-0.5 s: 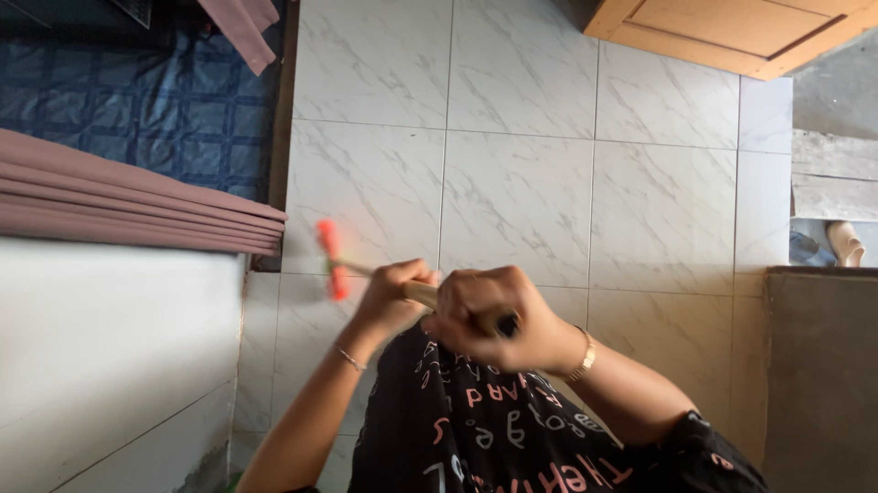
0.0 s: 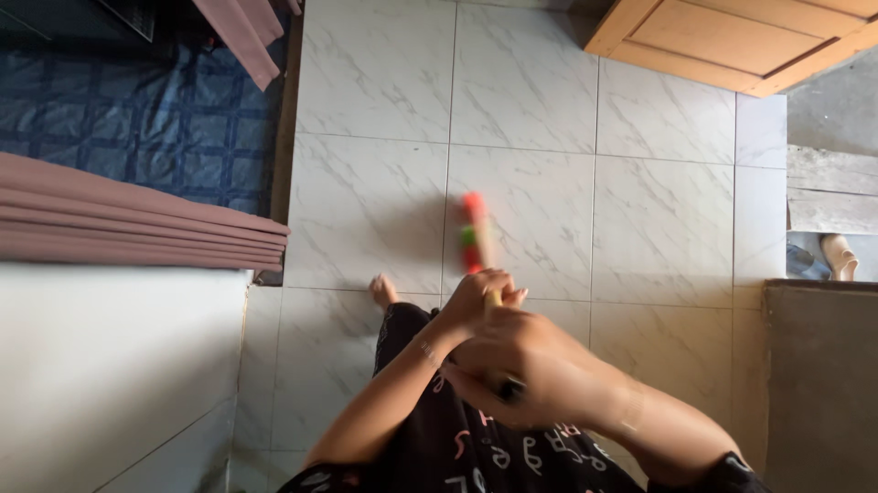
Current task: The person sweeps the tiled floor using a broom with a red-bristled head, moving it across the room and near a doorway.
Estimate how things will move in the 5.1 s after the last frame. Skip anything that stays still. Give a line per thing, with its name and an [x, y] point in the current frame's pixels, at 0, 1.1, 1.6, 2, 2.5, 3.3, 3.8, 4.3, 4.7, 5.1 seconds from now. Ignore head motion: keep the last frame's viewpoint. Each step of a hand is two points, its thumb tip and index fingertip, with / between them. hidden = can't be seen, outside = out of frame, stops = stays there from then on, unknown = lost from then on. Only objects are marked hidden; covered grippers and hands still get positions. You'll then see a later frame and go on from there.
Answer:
broom with red bristles and wooden handle: [484, 260] [316, 124] [444, 119] [286, 6] [357, 22] outside outside outside outside outside
left hand: [520, 292]/[501, 300] [406, 176]/[385, 187] [423, 183]/[416, 177] [386, 89]/[373, 108] [435, 103]/[416, 109] [444, 52]/[431, 65] [460, 47]/[448, 58] [424, 21]/[416, 20] outside outside
right hand: [462, 374]/[481, 386] [353, 139]/[358, 148] [288, 200]/[296, 193] outside [376, 1]/[399, 9] outside outside outside outside outside

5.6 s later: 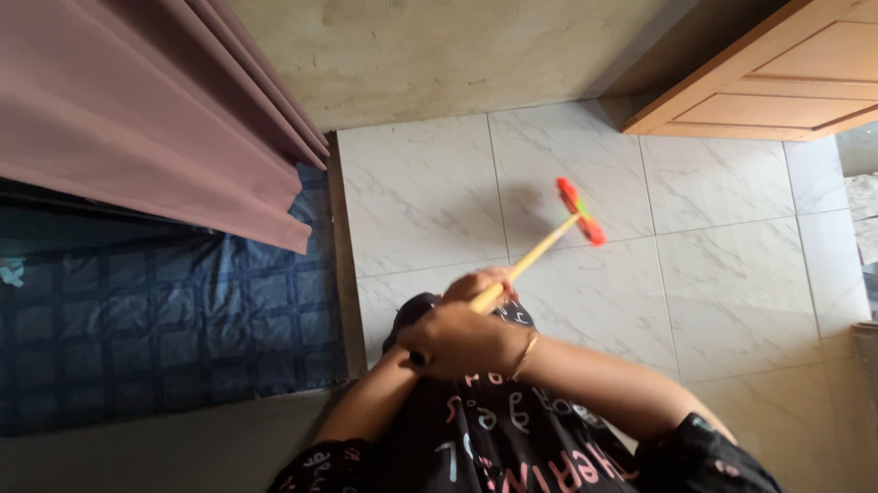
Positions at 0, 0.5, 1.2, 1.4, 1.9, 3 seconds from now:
broom with red bristles and wooden handle: [532, 256] [399, 242] [563, 181] [555, 138] [490, 132] [554, 45]
left hand: [514, 295]/[511, 279] [478, 246]/[457, 258] [550, 229]/[539, 226] [566, 194]/[552, 191] [536, 165]/[523, 173] [565, 154]/[562, 142]
right hand: [410, 365]/[421, 355] [497, 261]/[513, 280] [454, 280]/[468, 272] [536, 217]/[552, 208] [604, 158]/[605, 169] [688, 57]/[698, 96]

